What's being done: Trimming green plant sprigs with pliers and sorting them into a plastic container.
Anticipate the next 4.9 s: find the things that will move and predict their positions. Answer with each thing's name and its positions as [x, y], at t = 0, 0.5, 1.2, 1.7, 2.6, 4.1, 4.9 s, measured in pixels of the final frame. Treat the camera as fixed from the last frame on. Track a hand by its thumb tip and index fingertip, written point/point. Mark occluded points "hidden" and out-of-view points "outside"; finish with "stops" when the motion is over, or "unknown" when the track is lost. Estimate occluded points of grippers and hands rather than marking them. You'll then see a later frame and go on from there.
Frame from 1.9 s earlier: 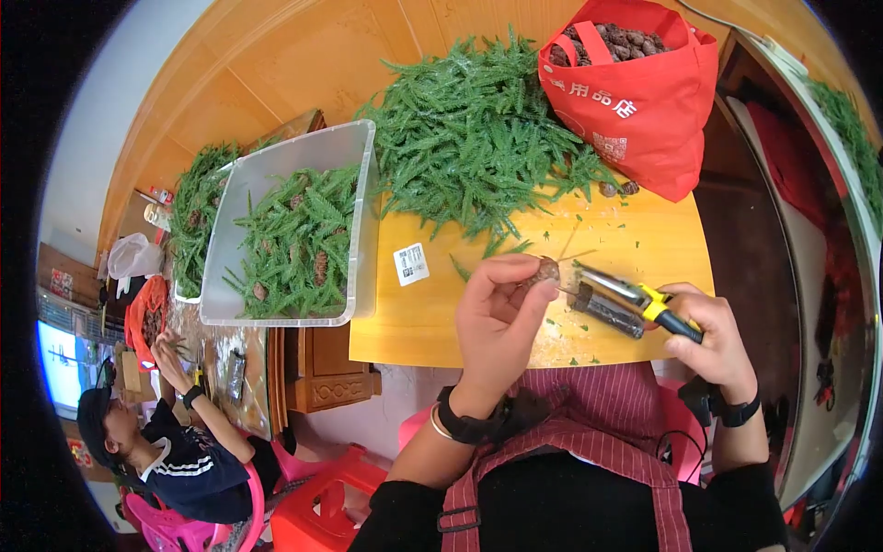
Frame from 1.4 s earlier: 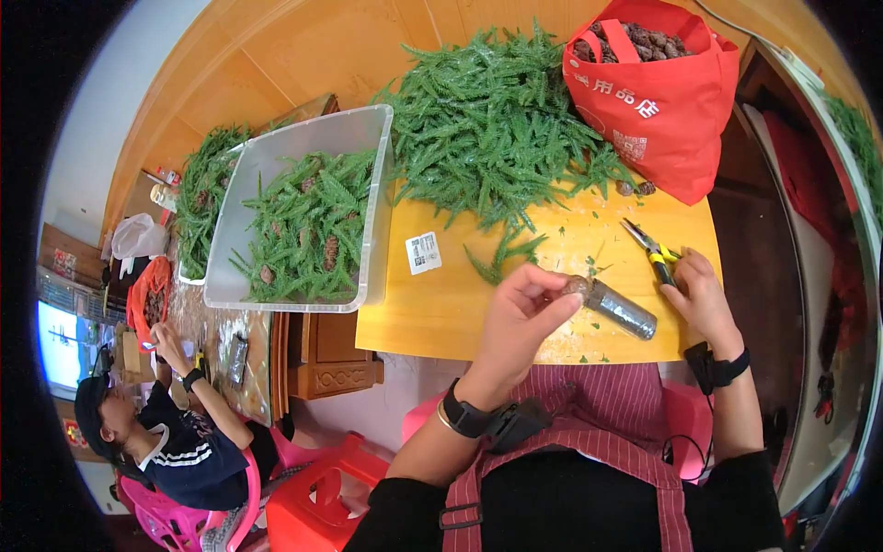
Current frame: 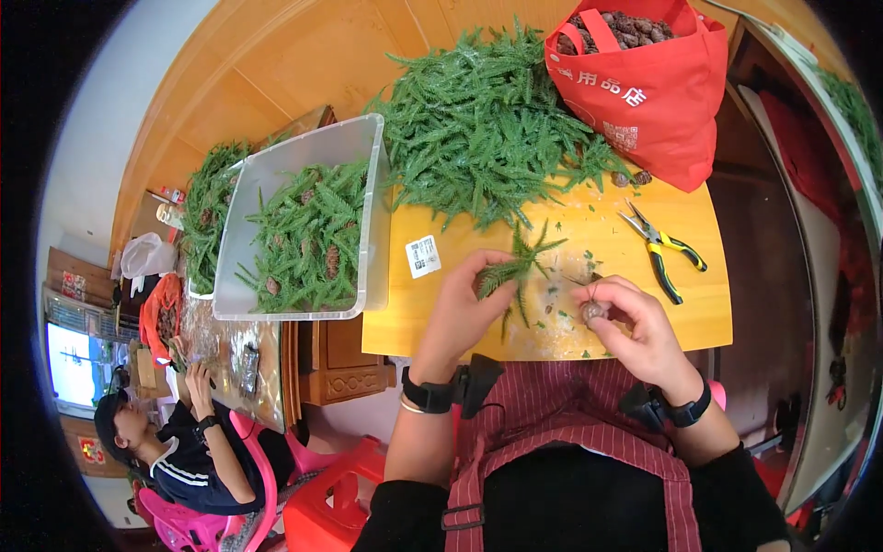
small pine cone with wire: [595, 312] [604, 328] [607, 316] [606, 312] [601, 307] [601, 308] hidden
green fir sprig: [521, 266] [547, 283] [573, 290] [581, 295] [586, 293] [596, 296] [614, 336]
left hand: [510, 283]/[509, 262] [533, 291]/[528, 267] [555, 291]/[555, 278] [573, 299]/[574, 290] [576, 288]/[575, 282] [603, 325]/[585, 287] [603, 363]/[603, 335]
right hand: [601, 322]/[584, 299] [608, 342]/[599, 315] [613, 329]/[604, 302] [611, 325]/[613, 298] [609, 316]/[615, 292] [612, 316]/[620, 301] [631, 344]/[627, 314]

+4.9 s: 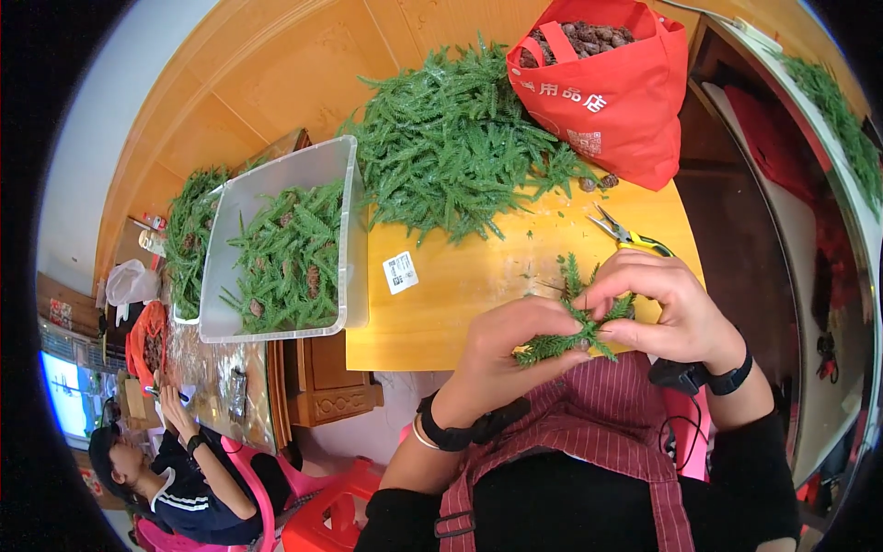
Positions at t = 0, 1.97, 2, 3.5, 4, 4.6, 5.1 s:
yellow and black needle-nose pliers: [628, 239] [674, 257] [682, 260] [650, 310] [643, 275] [648, 304] [651, 288]
green fir sprig: [581, 326] [557, 347] [558, 347] [554, 351] [542, 270] [535, 347] [562, 308]
left hand: [580, 359]/[576, 330] [546, 375]/[546, 333] [546, 377]/[546, 333] [551, 384]/[556, 333] [553, 304]/[539, 275] [548, 340]/[588, 284] [569, 323]/[552, 284]
right hand: [604, 336]/[597, 308] [688, 280]/[681, 283] [696, 283]/[683, 286] [670, 347]/[694, 316] [665, 317]/[695, 297] [664, 338]/[692, 311] [667, 322]/[696, 304]

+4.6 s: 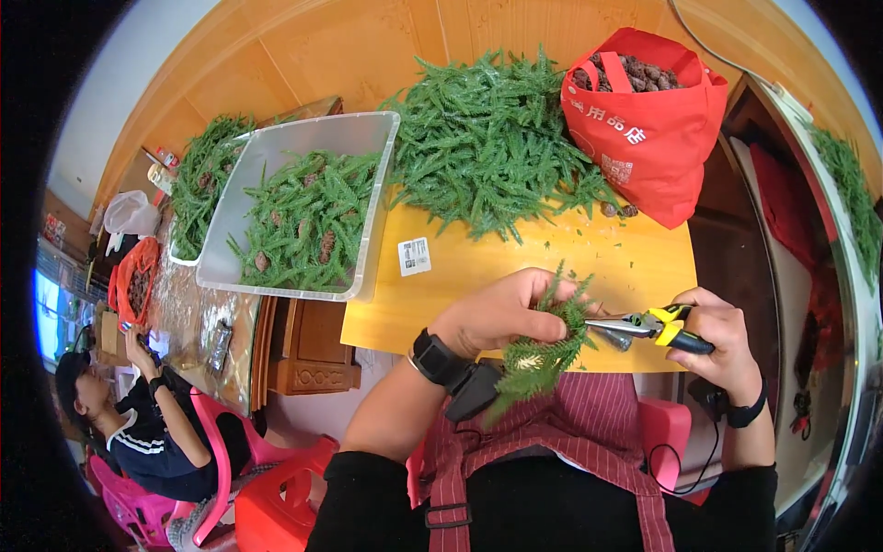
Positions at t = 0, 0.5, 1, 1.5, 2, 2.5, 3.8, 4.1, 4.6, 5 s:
yellow and black needle-nose pliers: [655, 326] [660, 312] [652, 307] [655, 308] [658, 319] [651, 314] [648, 313] [646, 317] [644, 307] [705, 305]
green fir sprig: [549, 348] [579, 315] [580, 310] [567, 339] [560, 344] [567, 317] [553, 331] [548, 345] [567, 308] [572, 311]
left hand: [568, 340]/[604, 299] [582, 331]/[573, 292] [582, 307]/[570, 275] [564, 293]/[574, 282] [575, 313]/[591, 301] [574, 308]/[564, 288] [566, 304]/[567, 292] [569, 306]/[577, 291] [566, 297]/[563, 282] [565, 307]/[569, 282]
right hand: [663, 361]/[691, 341] [667, 347]/[695, 335] [666, 347]/[690, 332] [665, 353]/[679, 329] [666, 351]/[688, 334] [661, 355]/[680, 341] [660, 358]/[674, 339] [653, 359]/[672, 340] [655, 349]/[675, 342] [690, 360]/[673, 329]

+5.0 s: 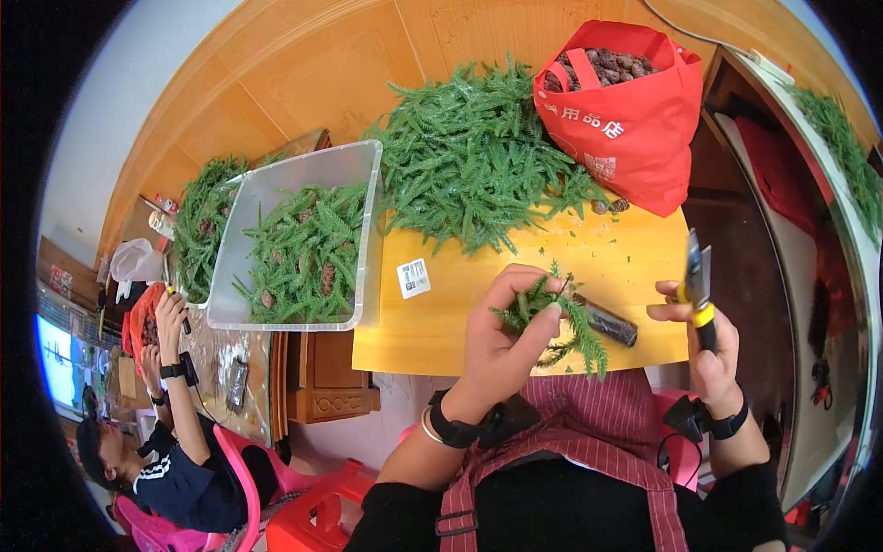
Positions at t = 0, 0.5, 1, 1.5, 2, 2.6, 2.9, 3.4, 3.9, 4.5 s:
yellow and black needle-nose pliers: [698, 293] [636, 321] [636, 318] [640, 324] [643, 340] [640, 369] [643, 373] [657, 347] [639, 319] [635, 324]
green fir sprig: [561, 316] [560, 311] [557, 311] [555, 315] [551, 321] [558, 328] [560, 339] [551, 320] [546, 331] [544, 331]
left hand: [554, 313]/[555, 288] [552, 316]/[546, 287] [554, 317]/[545, 290] [554, 320]/[550, 296] [557, 320]/[552, 305] [568, 332]/[560, 312] [574, 343]/[574, 316] [543, 327]/[543, 295] [543, 326]/[547, 305] [541, 319]/[539, 304]
right hand: [689, 350]/[670, 320] [659, 369]/[657, 350] [648, 368]/[660, 345] [653, 370]/[676, 353] [660, 378]/[682, 366] [673, 391]/[665, 407] [691, 387]/[690, 415] [671, 406]/[660, 382] [653, 365]/[662, 337] [651, 360]/[668, 343]

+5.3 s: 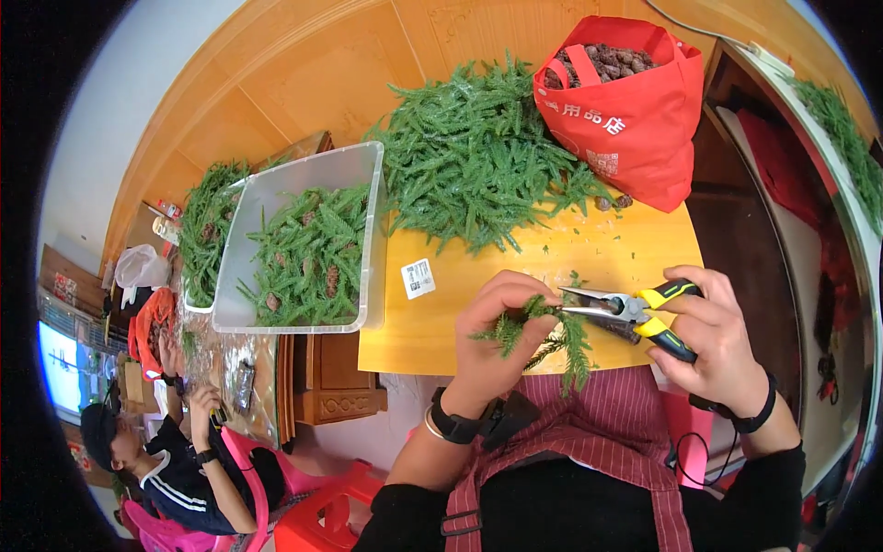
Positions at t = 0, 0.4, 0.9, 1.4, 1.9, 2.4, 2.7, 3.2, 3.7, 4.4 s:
yellow and black needle-nose pliers: [642, 310] [652, 312] [635, 324] [636, 327] [637, 321] [628, 326] [627, 330] [626, 325] [650, 326] [644, 317]
left hand: [553, 320]/[546, 305] [549, 315]/[542, 299] [558, 319]/[547, 306] [566, 323]/[551, 309] [554, 314]/[545, 307] [554, 313]/[540, 305] [556, 313]/[538, 305] [564, 314]/[546, 298] [569, 333]/[546, 322] [565, 325]/[545, 311]
right hand: [655, 357]/[671, 335] [659, 364]/[672, 338] [646, 368]/[664, 345] [646, 361]/[663, 345] [643, 372]/[660, 341] [636, 375]/[649, 349] [634, 373]/[649, 351] [634, 376]/[650, 352] [655, 367]/[670, 333] [650, 352]/[669, 325]

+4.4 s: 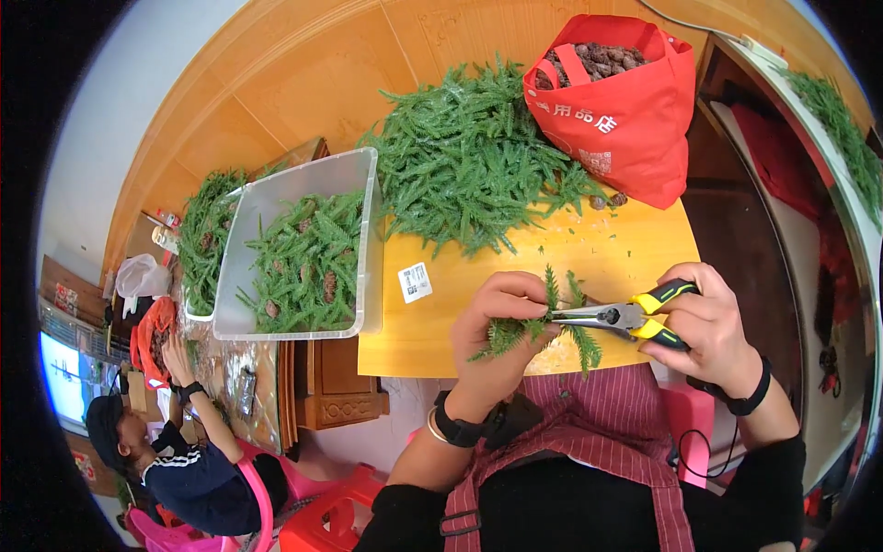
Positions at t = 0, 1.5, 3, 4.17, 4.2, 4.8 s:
yellow and black needle-nose pliers: [639, 316] [639, 296] [637, 295] [645, 318] [646, 318] [651, 323]
left hand: [559, 327]/[537, 313] [534, 307]/[531, 293] [545, 301]/[536, 292] [559, 332]/[544, 327] [559, 332]/[544, 327] [565, 335]/[553, 339]
right hand: [646, 351]/[664, 323] [647, 347]/[664, 311] [649, 335]/[663, 302] [653, 350]/[662, 319] [653, 350]/[663, 318] [660, 338]/[681, 320]

